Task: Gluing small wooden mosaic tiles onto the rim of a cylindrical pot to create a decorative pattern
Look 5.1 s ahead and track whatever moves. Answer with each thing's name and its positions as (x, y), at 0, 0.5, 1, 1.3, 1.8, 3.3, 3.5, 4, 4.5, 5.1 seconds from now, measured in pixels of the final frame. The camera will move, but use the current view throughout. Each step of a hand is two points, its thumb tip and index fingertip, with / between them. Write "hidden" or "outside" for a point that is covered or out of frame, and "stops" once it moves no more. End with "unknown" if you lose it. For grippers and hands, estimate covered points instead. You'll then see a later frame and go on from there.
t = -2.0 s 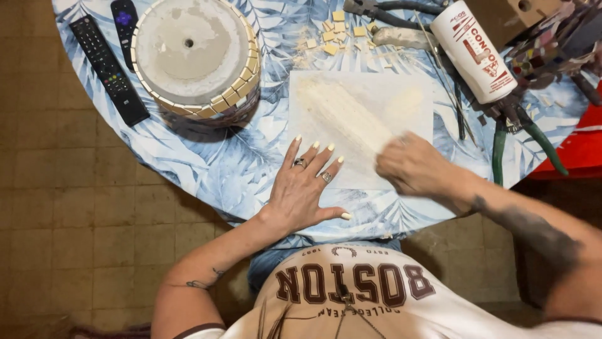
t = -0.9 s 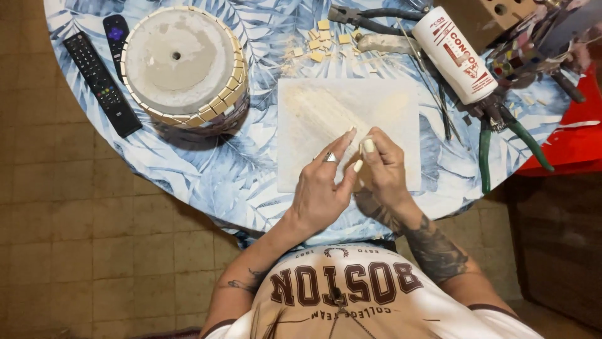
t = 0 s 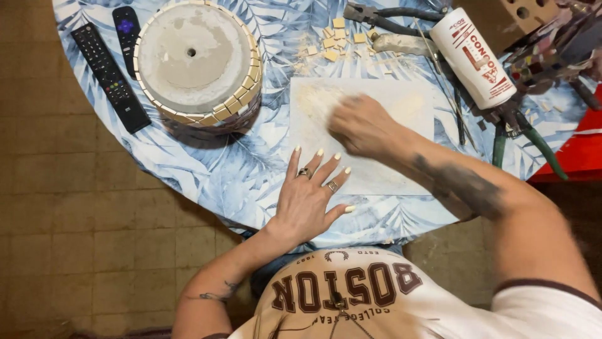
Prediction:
left hand: (349, 207)/(347, 172) (352, 212)/(348, 173) (350, 209)/(346, 170) (352, 210)/(349, 171) (352, 205)/(350, 170) (345, 197)/(346, 167) (345, 198)/(345, 166) (348, 202)/(346, 168) (366, 181)/(361, 152) (367, 165)/(370, 154)
right hand: (326, 129)/(338, 130) (386, 180)/(389, 179) (363, 159)/(368, 159) (335, 133)/(343, 133) (407, 166)/(413, 167) (300, 99)/(310, 103) (336, 132)/(345, 134) (295, 95)/(306, 100) (389, 151)/(392, 160) (382, 143)/(377, 163)

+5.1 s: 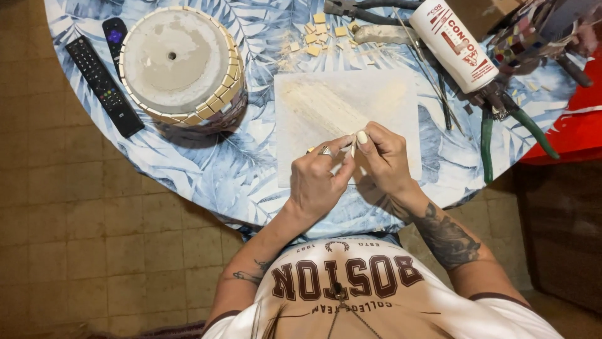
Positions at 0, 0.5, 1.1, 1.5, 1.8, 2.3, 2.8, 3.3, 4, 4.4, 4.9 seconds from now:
small yellow mosaic tile: (355, 139) (352, 143) (349, 143) (349, 141) (347, 141) (348, 143) (349, 146) (350, 148) (346, 148) hidden hidden
left hand: (347, 154)/(349, 143) (343, 156)/(347, 146) (336, 151)/(340, 138) (339, 151)/(342, 135) (340, 152)/(341, 135) (337, 152)/(338, 141) (334, 157)/(338, 150) (337, 156)/(343, 149) (339, 160)/(339, 154) (341, 191)/(333, 165) (342, 202)/(333, 164)
right hand: (360, 132)/(359, 152) (356, 137)/(360, 163) (354, 137)/(354, 160) (354, 137)/(349, 159) (352, 138)/(347, 160) (353, 137)/(347, 156) (359, 141)/(347, 159) (355, 148)/(346, 158) (350, 146)/(353, 166) (341, 143)/(349, 146) (333, 133)/(341, 139)

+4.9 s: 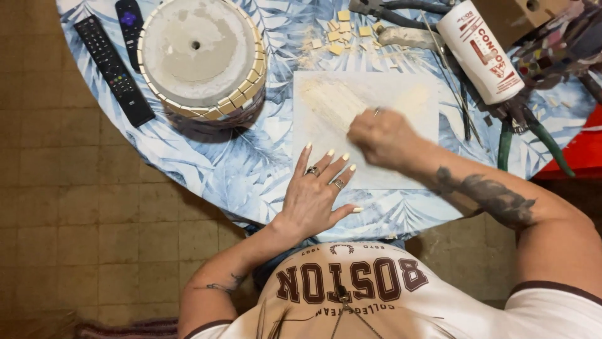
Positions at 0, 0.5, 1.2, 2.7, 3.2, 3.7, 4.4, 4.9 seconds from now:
right hand: (352, 136)/(360, 143) (360, 112)/(367, 118) (348, 140)/(355, 145) (359, 129)/(365, 134) (351, 143)/(356, 153) (354, 133)/(360, 140) (358, 120)/(363, 127) (374, 106)/(383, 120)

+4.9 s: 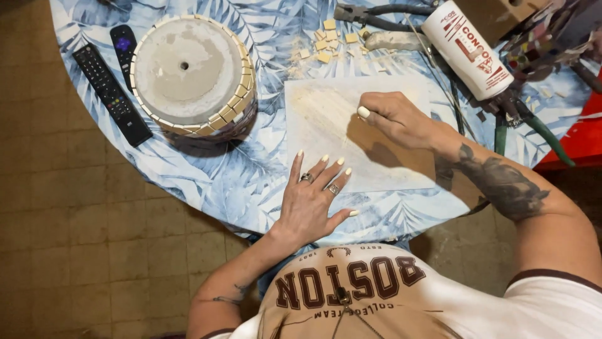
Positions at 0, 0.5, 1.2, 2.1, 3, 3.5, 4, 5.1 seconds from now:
left hand: (355, 210)/(350, 174) (355, 211)/(350, 175) (345, 157)/(346, 140) (341, 157)/(342, 145) (343, 160)/(345, 149) (344, 159)/(353, 145) (346, 164)/(346, 154) (351, 190)/(346, 170)
right hand: (363, 111)/(373, 123) (364, 118)/(373, 131) (355, 135)/(354, 158) (352, 144)/(352, 166) (367, 147)/(341, 158) (354, 145)/(357, 165) (355, 143)/(360, 165) (349, 137)/(355, 141)

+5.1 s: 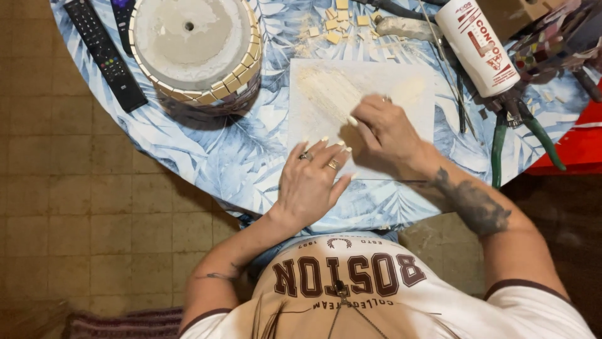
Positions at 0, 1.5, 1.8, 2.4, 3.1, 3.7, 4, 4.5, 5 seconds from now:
left hand: (351, 174)/(348, 154) (346, 195)/(344, 159) (347, 196)/(345, 158) (348, 199)/(345, 158) (352, 197)/(346, 157) (355, 151)/(363, 130) (355, 151)/(361, 131) (356, 151)/(358, 134) (353, 156)/(353, 132)
right hand: (353, 121)/(359, 125) (309, 119)/(313, 120) (394, 134)/(399, 134) (388, 133)/(396, 134) (424, 134)/(427, 135) (373, 129)/(364, 144) (376, 131)/(361, 143) (367, 136)/(364, 161) (366, 137)/(360, 156)

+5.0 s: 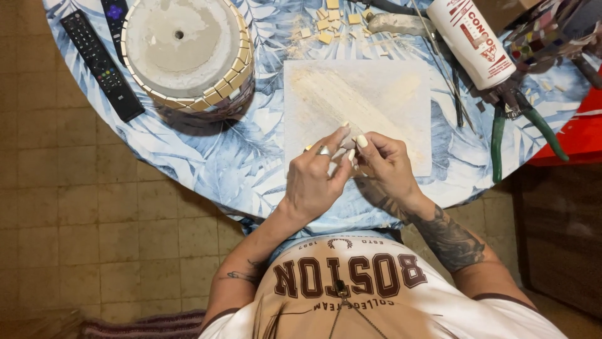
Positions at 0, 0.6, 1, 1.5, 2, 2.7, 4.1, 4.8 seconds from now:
white glue bottle with red lettering: (471, 40) (471, 40) (471, 40) (471, 40) (471, 40) (493, 23) (511, 101) (509, 99)
left hand: (346, 156)/(345, 132) (347, 152)/(352, 148) (351, 147)/(354, 141) (355, 141)/(354, 141) (355, 144)/(354, 143) (349, 144)/(339, 154) (357, 147)/(348, 147) (356, 148)/(343, 154)
right hand: (359, 136)/(354, 155) (363, 144)/(359, 140) (371, 140)/(359, 134) (366, 139)/(359, 135) (365, 142)/(362, 141) (464, 34)/outside (473, 129)/(566, 85) (472, 127)/(567, 85)

